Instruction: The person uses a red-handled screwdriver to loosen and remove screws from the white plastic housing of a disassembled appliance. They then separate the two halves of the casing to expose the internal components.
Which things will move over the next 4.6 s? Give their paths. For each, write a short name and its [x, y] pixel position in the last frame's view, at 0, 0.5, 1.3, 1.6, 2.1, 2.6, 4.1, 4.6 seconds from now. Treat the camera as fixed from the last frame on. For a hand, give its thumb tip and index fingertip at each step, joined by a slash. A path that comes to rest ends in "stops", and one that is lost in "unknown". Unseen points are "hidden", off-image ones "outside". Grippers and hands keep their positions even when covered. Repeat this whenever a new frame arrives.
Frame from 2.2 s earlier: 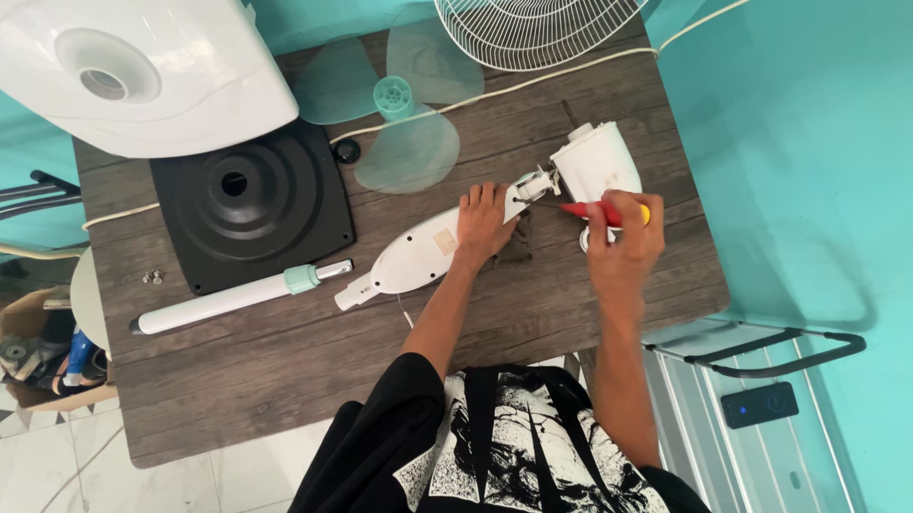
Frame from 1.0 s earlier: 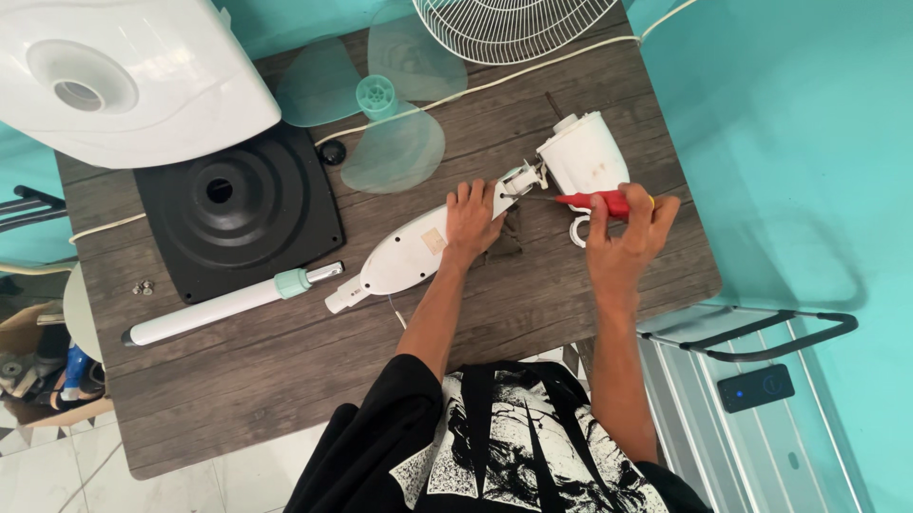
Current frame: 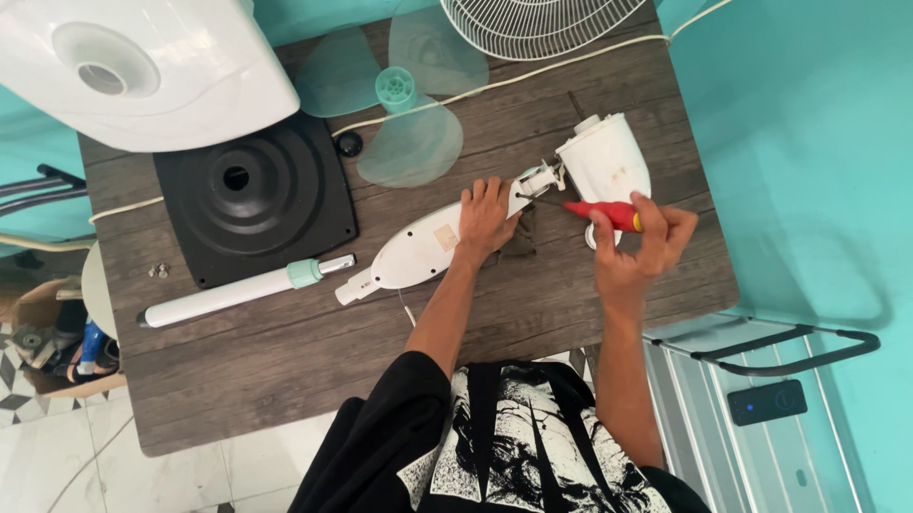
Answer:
red-handled screwdriver: [592, 211] [588, 211] [582, 208] [581, 204] [585, 208] [588, 207] [580, 204] [572, 199]
right hand: [590, 207]/[635, 187] [591, 214]/[619, 192] [580, 206]/[593, 194] [596, 219]/[613, 184] [595, 223]/[623, 190] [603, 213]/[620, 183] [598, 217]/[616, 175] [587, 209]/[599, 180]

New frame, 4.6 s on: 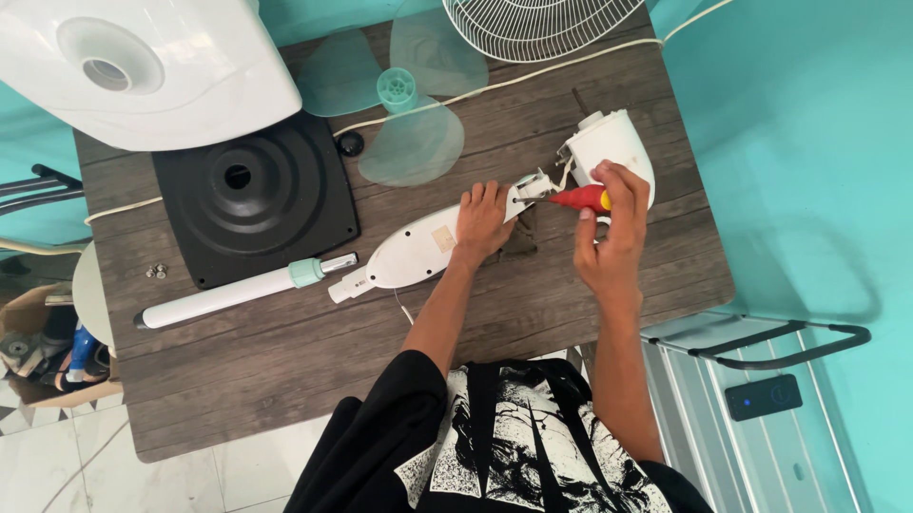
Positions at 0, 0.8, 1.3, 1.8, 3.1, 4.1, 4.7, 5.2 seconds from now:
right hand: [588, 208]/[600, 178] [579, 196]/[607, 192] [580, 200]/[611, 186] [585, 194]/[623, 175] [609, 200]/[642, 192] [606, 184]/[646, 202] [570, 190]/[593, 186] [591, 180]/[621, 170]

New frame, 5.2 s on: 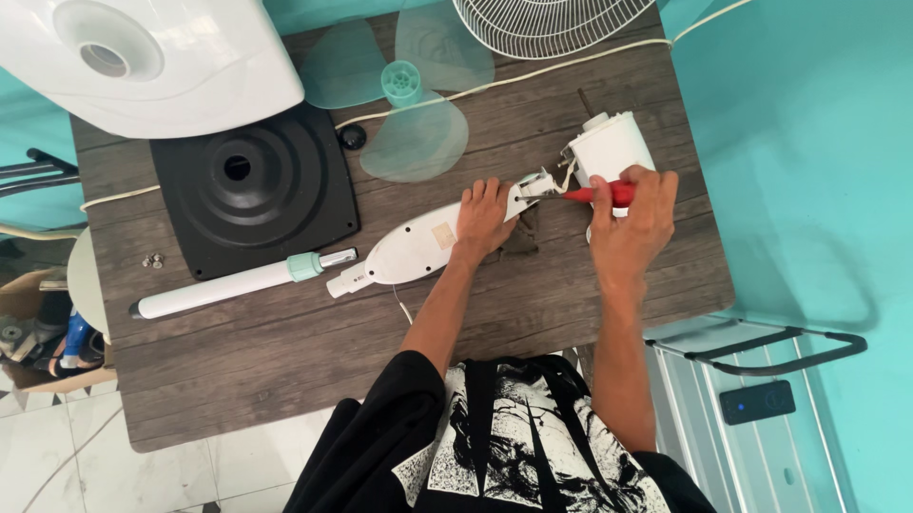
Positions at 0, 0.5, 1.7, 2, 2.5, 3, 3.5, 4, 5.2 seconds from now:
red-handled screwdriver: [589, 195] [601, 189] [615, 202] [607, 207] [603, 208] [583, 204] [580, 195] stops
right hand: [596, 179]/[627, 170] [595, 184]/[641, 160] [646, 186]/[662, 174] [627, 214]/[659, 178] [625, 207]/[647, 190] [584, 192]/[606, 181] [577, 184]/[594, 170] [569, 196]/[577, 177] [576, 189]/[602, 171]

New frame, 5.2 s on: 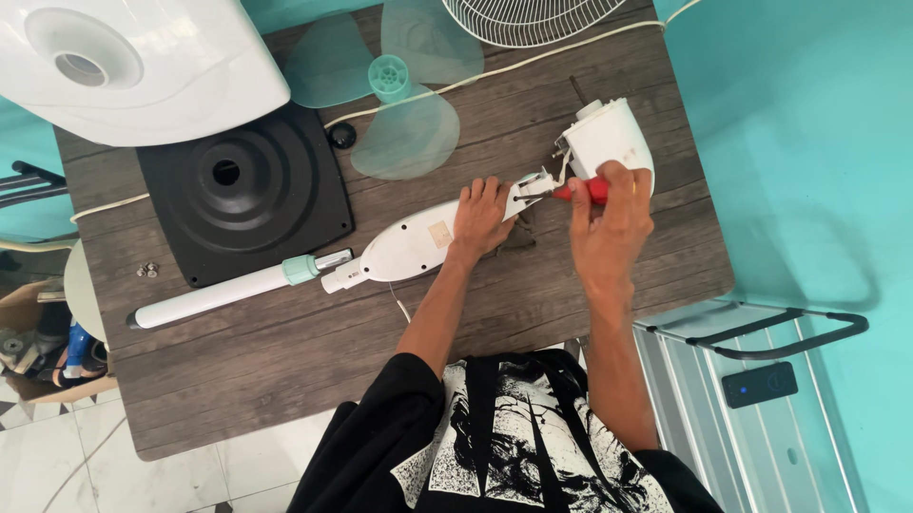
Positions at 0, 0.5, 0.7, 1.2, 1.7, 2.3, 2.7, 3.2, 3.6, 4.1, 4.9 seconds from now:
red-handled screwdriver: [575, 192] [596, 198] [588, 194] [588, 200] [589, 202] [595, 196] [587, 193] [583, 198] [585, 194] [591, 210] [600, 199]
right hand: [574, 183]/[600, 164] [594, 179]/[639, 167] [601, 203]/[616, 171] [593, 187]/[610, 174] [587, 191]/[623, 174] [612, 209]/[628, 185] [604, 199]/[629, 167] [588, 201]/[598, 174] [592, 194]/[611, 168] [597, 193]/[628, 180] [602, 186]/[644, 170]

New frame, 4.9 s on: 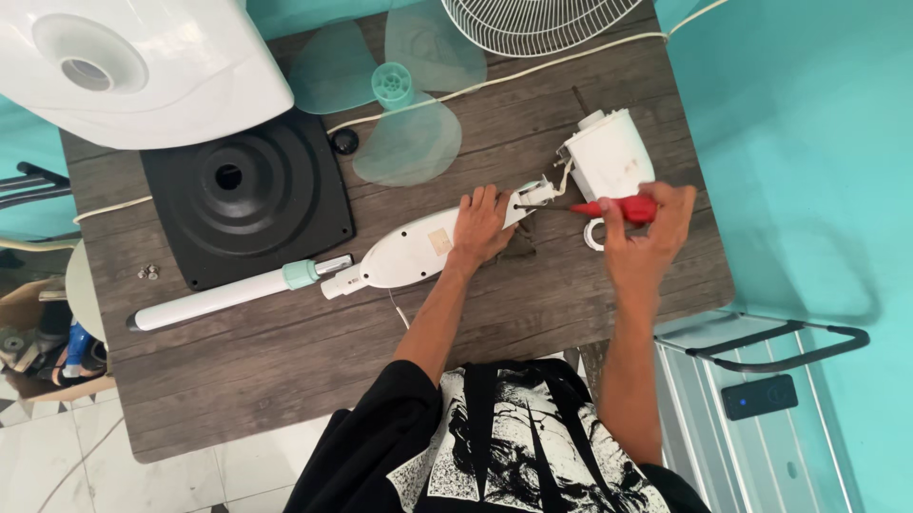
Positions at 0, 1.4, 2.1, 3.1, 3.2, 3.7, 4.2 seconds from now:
right hand: [603, 196]/[644, 180] [604, 220]/[621, 190] [607, 215]/[627, 186] [598, 218]/[631, 194] [605, 220]/[630, 196] [601, 198]/[631, 200] [600, 214]/[636, 199]

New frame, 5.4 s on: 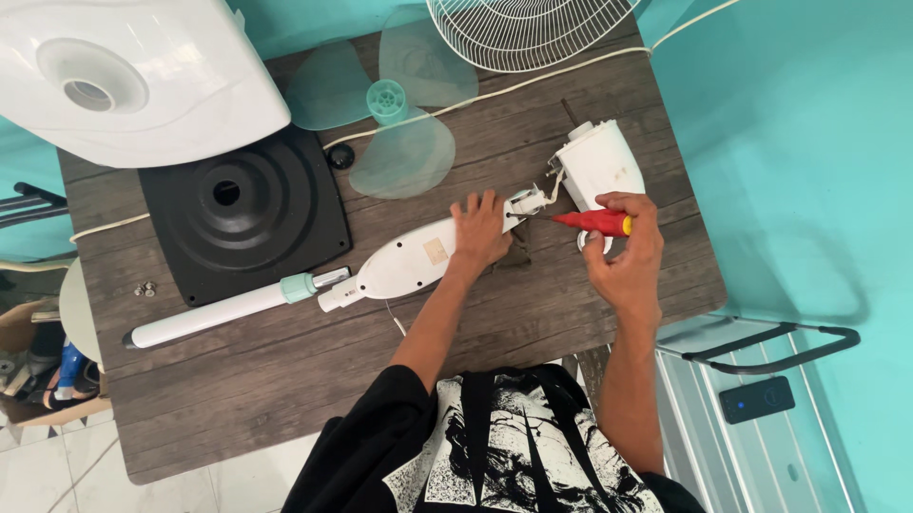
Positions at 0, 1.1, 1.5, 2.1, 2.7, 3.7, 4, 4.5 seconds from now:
red-handled screwdriver: [579, 219] [578, 222] [578, 220] [568, 220] [564, 221] [566, 224] [561, 226] [557, 226]
right hand: [597, 229]/[614, 201] [574, 213]/[622, 196] [578, 215]/[618, 195] [576, 234]/[593, 196] [549, 217]/[587, 185] [573, 226]/[581, 200] [576, 240]/[582, 215] [562, 236]/[571, 215]

